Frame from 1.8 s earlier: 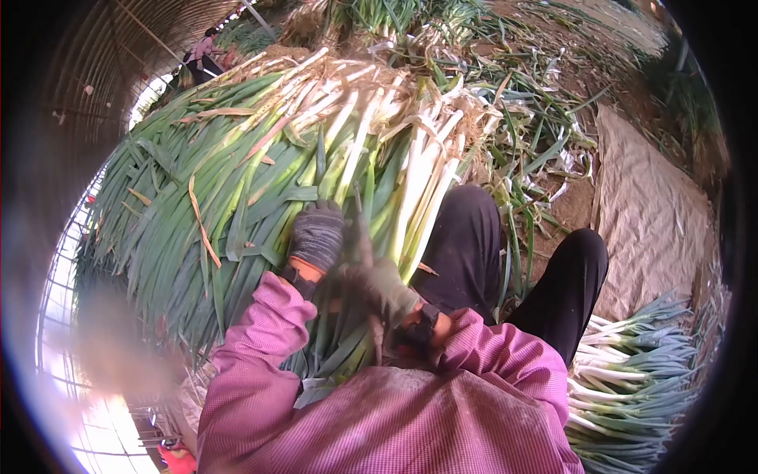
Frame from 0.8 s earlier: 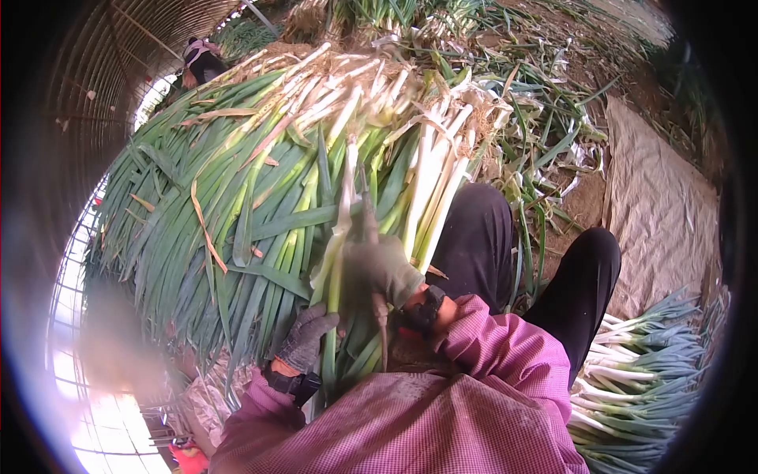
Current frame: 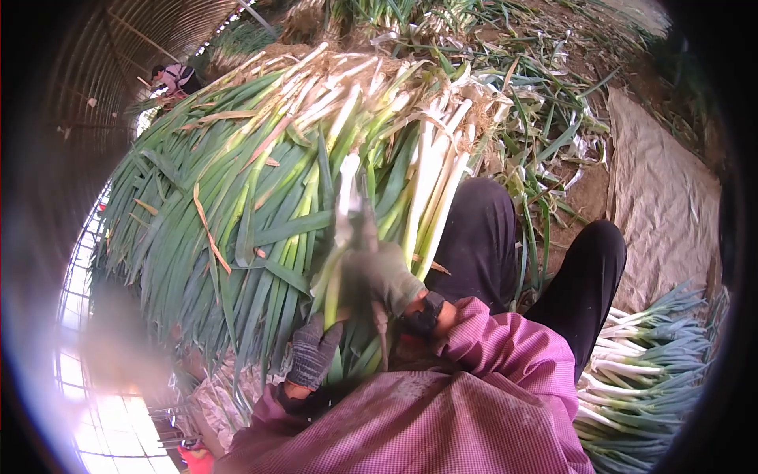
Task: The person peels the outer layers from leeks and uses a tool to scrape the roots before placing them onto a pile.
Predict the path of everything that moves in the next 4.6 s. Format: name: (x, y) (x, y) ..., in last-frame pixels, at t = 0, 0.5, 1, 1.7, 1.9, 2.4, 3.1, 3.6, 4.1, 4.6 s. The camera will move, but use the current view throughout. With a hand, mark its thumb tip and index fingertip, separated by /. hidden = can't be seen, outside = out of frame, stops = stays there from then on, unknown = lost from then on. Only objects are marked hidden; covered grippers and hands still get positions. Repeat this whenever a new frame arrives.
slender metal scraping tool: (370, 237) (403, 225) (415, 228) (358, 249) (351, 261) (367, 257) (369, 255) (365, 249) (359, 247) (366, 211)
leek with white stalk: (334, 273) (363, 195) (378, 265) (384, 249) (384, 249) (384, 249) (384, 249) (384, 249) (384, 249) hidden
leek with white stalk: (308, 193) (308, 193) (308, 193) (308, 186) (323, 191) (322, 213) (339, 207) (333, 225) (329, 251) (337, 248)
left hand: (338, 326)/(334, 324) (365, 214)/(372, 217) (368, 315)/(358, 308) (315, 198)/(299, 183) (327, 214)/(308, 193) (358, 308)/(348, 282) (343, 222)/(322, 209) (340, 254)/(328, 242) (340, 288)/(329, 265) (340, 299)/(320, 270)
right hand: (348, 260)/(357, 263) (374, 268)/(382, 260) (391, 250)/(395, 254) (331, 269)/(335, 269) (333, 281)/(341, 281) (346, 279)/(355, 282) (349, 283)/(356, 283) (346, 273)/(354, 277) (346, 271)/(356, 273) (337, 234)/(348, 232)

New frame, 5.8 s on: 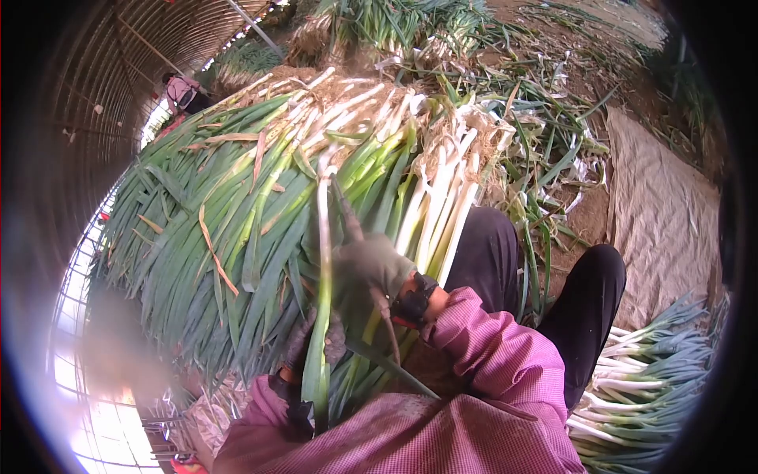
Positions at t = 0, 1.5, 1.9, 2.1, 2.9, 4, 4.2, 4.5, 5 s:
slender metal scraping tool: (356, 237) (404, 271) (379, 288) (377, 303) (359, 282) (354, 211) (353, 207) (362, 242) (413, 260)
leek with white stalk: (324, 290) (392, 277) (392, 277) (392, 277) (392, 277) hidden hidden hidden hidden
leek with white stalk: (261, 201) (260, 198) (301, 200) (343, 224) (337, 267) (340, 261) (340, 258) (345, 249) (384, 282)
left hand: (309, 310)/(332, 320) (277, 207)/(267, 197) (300, 220)/(289, 209) (345, 242)/(328, 229) (339, 320)/(325, 291) (342, 320)/(325, 299) (342, 318)/(325, 299) (341, 298)/(337, 285) (368, 330)/(372, 322)
right hand: (337, 260)/(350, 248) (382, 303)/(389, 288) (362, 318)/(367, 317) (360, 328)/(366, 329) (337, 306)/(343, 307) (331, 211)/(344, 221) (333, 209)/(344, 220) (335, 249)/(352, 252) (379, 288)/(384, 284)

